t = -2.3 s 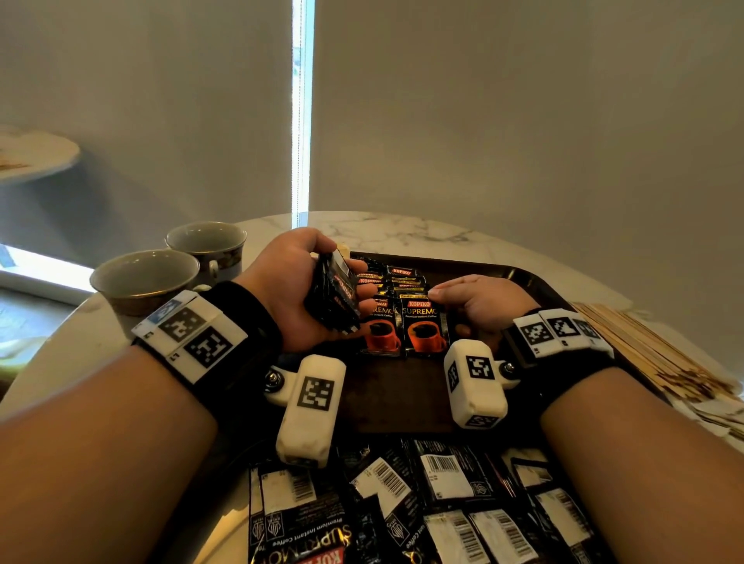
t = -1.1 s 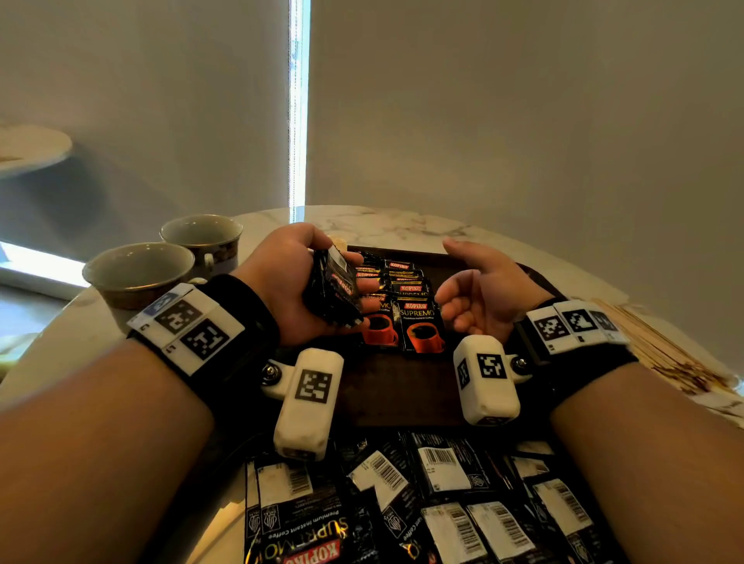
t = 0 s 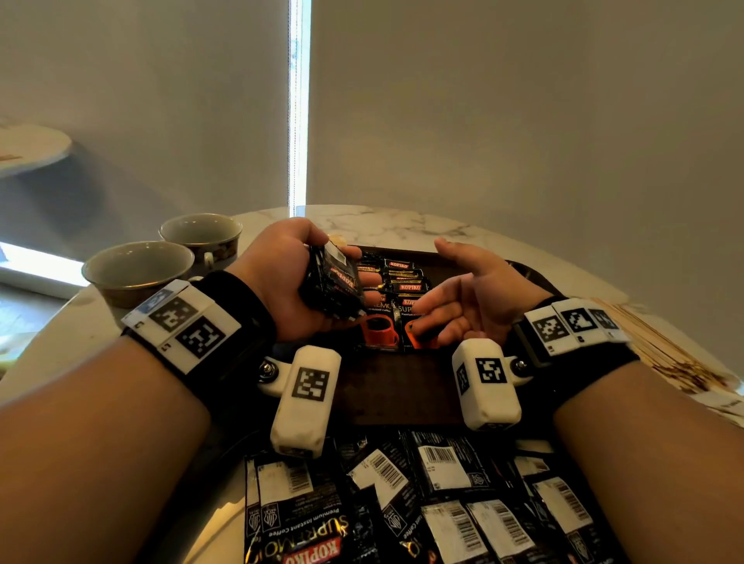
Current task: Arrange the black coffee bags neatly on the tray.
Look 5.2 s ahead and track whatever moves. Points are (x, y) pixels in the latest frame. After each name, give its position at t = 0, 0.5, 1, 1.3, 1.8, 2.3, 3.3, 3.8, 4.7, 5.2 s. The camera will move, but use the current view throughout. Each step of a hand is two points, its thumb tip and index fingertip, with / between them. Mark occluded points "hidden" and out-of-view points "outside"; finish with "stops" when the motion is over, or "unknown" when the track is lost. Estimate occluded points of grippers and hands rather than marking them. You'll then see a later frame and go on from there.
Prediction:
small stack of black coffee bags: (334, 281) (348, 268) (337, 281) (322, 275) (322, 260) (319, 267) (333, 292) (333, 299) (330, 295) (342, 267)
black coffee bag: hidden hidden (365, 255) (381, 240) (389, 307) (381, 326) (378, 334) stops
left hand: (327, 245)/(362, 254) (335, 245)/(360, 235) (344, 243)/(367, 253) (338, 230)/(359, 248) (310, 204)/(334, 218) (325, 220)/(340, 228) (350, 250)/(364, 266) (355, 266)/(365, 271) (353, 259)/(367, 268) (336, 245)/(365, 232)
right hand: (431, 245)/(419, 319) (398, 292)/(374, 249) (390, 253)/(383, 243) (407, 231)/(409, 230) (407, 281)/(406, 275) (400, 294)/(396, 291) (398, 303)/(394, 294) (398, 300)/(395, 291) (395, 272)/(394, 297) (392, 286)/(374, 248)

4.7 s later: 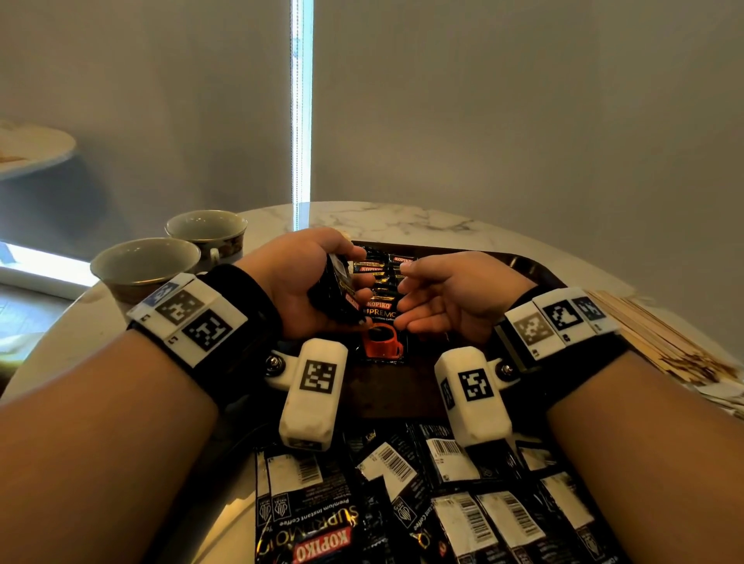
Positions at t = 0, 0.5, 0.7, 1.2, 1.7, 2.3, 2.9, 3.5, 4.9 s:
small stack of black coffee bags: (336, 290) (347, 261) (355, 265) (350, 279) (349, 281) (342, 280) (346, 289) (344, 293) (356, 256)
black coffee bag: hidden hidden hidden (371, 255) (368, 261) (434, 258) (429, 319) (429, 324) (431, 330)
left hand: (358, 253)/(373, 262) (342, 238)/(370, 226) (352, 240)/(365, 242) (356, 247)/(368, 255) (355, 251)/(364, 254) (354, 249)/(370, 248) (356, 267)/(382, 261) (354, 271)/(381, 269) (345, 241)/(373, 223)
right hand: (400, 265)/(400, 290) (398, 279)/(379, 241) (396, 290)/(372, 241) (394, 268)/(380, 244) (393, 266)/(382, 255) (450, 234)/(445, 225) (433, 285)/(434, 291) (434, 300)/(429, 294) (407, 273)/(388, 245)

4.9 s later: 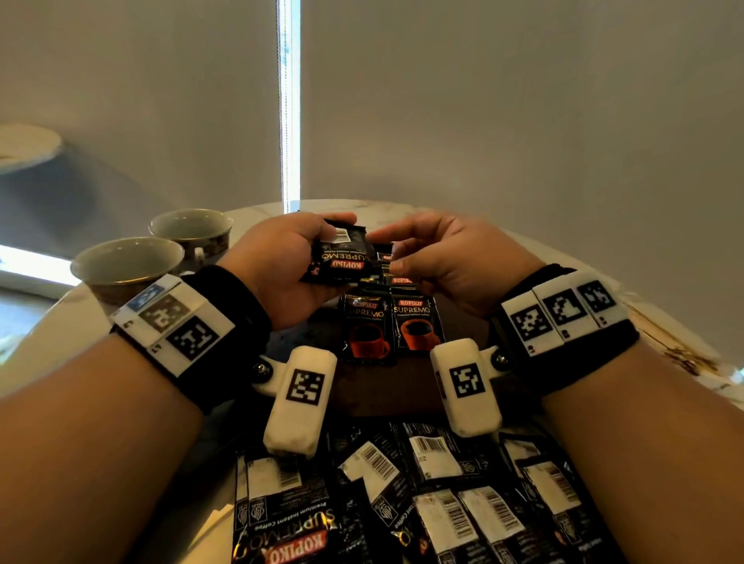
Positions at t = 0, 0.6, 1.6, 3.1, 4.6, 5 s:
small stack of black coffee bags: (342, 255) (343, 260) (324, 264) (323, 263) hidden hidden
black coffee bag: hidden hidden (420, 293) (422, 341) stops
left hand: (331, 240)/(359, 222) (331, 244)/(357, 229) (328, 232)/(352, 232) (317, 238)/(359, 240) (341, 253)/(339, 266) (349, 268)/(372, 310)
right hand: (393, 272)/(373, 244) (376, 278)/(353, 246) (435, 274)/(432, 274) (436, 285)/(450, 282) (383, 303)/(385, 291) (381, 299)/(387, 294)

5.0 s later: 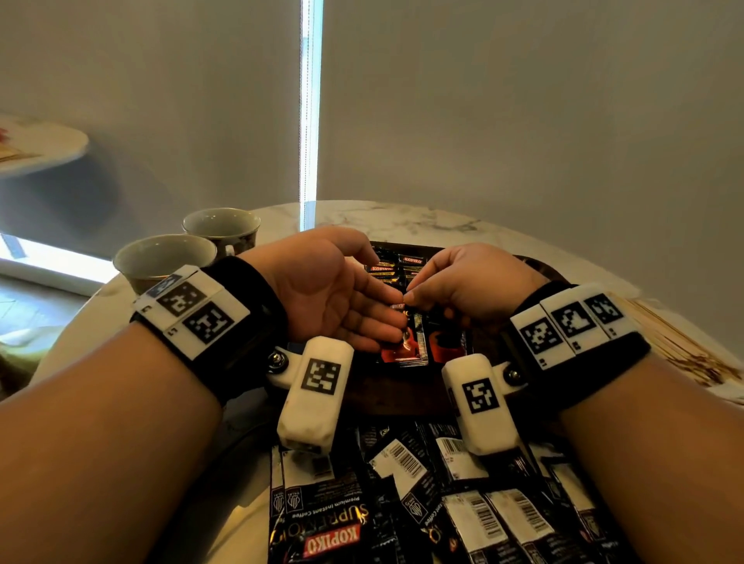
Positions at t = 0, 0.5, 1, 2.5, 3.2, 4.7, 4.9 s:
left hand: (376, 267)/(397, 309) (376, 271)/(397, 309) (369, 263)/(381, 289) (378, 272)/(379, 301) (378, 272)/(376, 296) (355, 230)/(360, 239) (354, 232)/(360, 240)
right hand: (404, 299)/(410, 294) (458, 245)/(464, 270) (453, 250)/(474, 307) (383, 283)/(412, 340) (374, 262)/(402, 332) (562, 433)/(545, 420) (617, 519)/(537, 445)

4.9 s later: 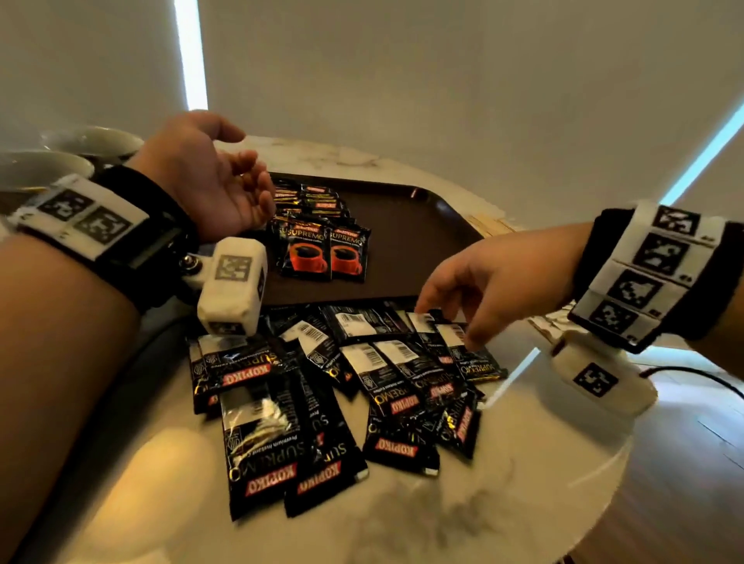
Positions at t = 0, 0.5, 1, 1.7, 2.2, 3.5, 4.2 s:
black coffee bag: (470, 352) (468, 348) (470, 346) (297, 195) hidden hidden hidden
black coffee bag: (381, 381) (381, 381) (381, 381) (381, 381) (381, 381) (370, 366) (304, 170)
black coffee bag: (417, 371) (417, 371) (417, 371) (417, 371) (417, 371) (399, 352) (315, 157)
thick bunch of black coffee bags: hidden hidden hidden hidden (251, 166) (246, 174) (290, 182)
left hand: (244, 142)/(252, 153) (261, 146)/(273, 167) (263, 150)/(276, 169) (306, 150)/(341, 178) (259, 150)/(263, 120) (252, 143)/(263, 141) (289, 106)/(350, 157)
right hand: (460, 346)/(412, 313) (463, 357)/(414, 319) (460, 347)/(446, 331) (298, 194)/(285, 133) (358, 301)/(337, 262) (410, 412)/(330, 343) (281, 195)/(281, 128)

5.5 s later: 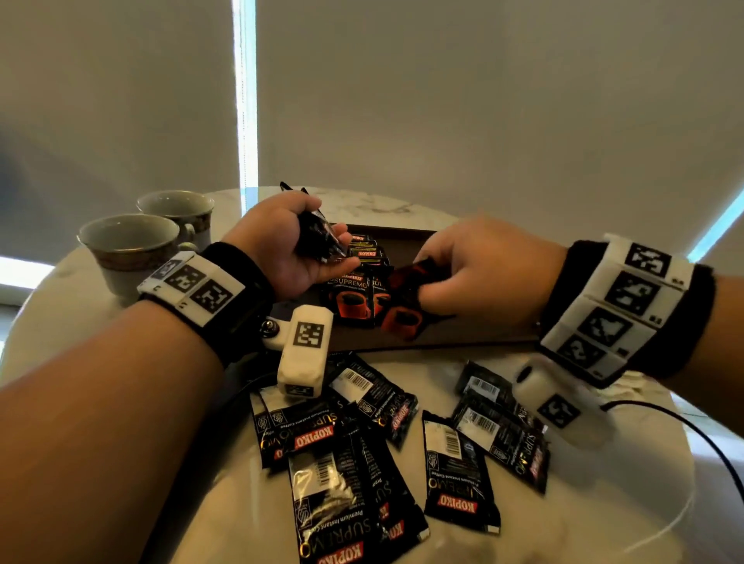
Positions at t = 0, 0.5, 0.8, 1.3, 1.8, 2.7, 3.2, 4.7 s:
black coffee bag: (409, 300) (356, 196) (369, 206) hidden hidden hidden hidden hidden
black coffee bag: (502, 441) (502, 441) (502, 441) (502, 441) (510, 434) (365, 229) hidden hidden
black coffee bag: (498, 393) (498, 393) (498, 393) (498, 393) (489, 396) (371, 212) hidden hidden
black coffee bag: (458, 471) (458, 471) (458, 471) (458, 471) (458, 471) (458, 471) (458, 471) (363, 214)
thick bunch of black coffee bags: (314, 230) (337, 234) (328, 229) (316, 218) (312, 221) (348, 229) (341, 221) (337, 223)
left hand: (321, 204)/(335, 212) (344, 187)/(371, 204) (334, 209)/(351, 190) (336, 194)/(333, 213) (318, 188)/(329, 194) (360, 206)/(382, 220) (345, 181)/(385, 204) (354, 199)/(393, 210)
right hand: (411, 293)/(414, 294) (349, 208)/(352, 216) (362, 188)/(365, 208) (402, 307)/(416, 302) (488, 435)/(476, 378) (361, 209)/(372, 198) (331, 267)/(350, 211) (375, 212)/(369, 181)

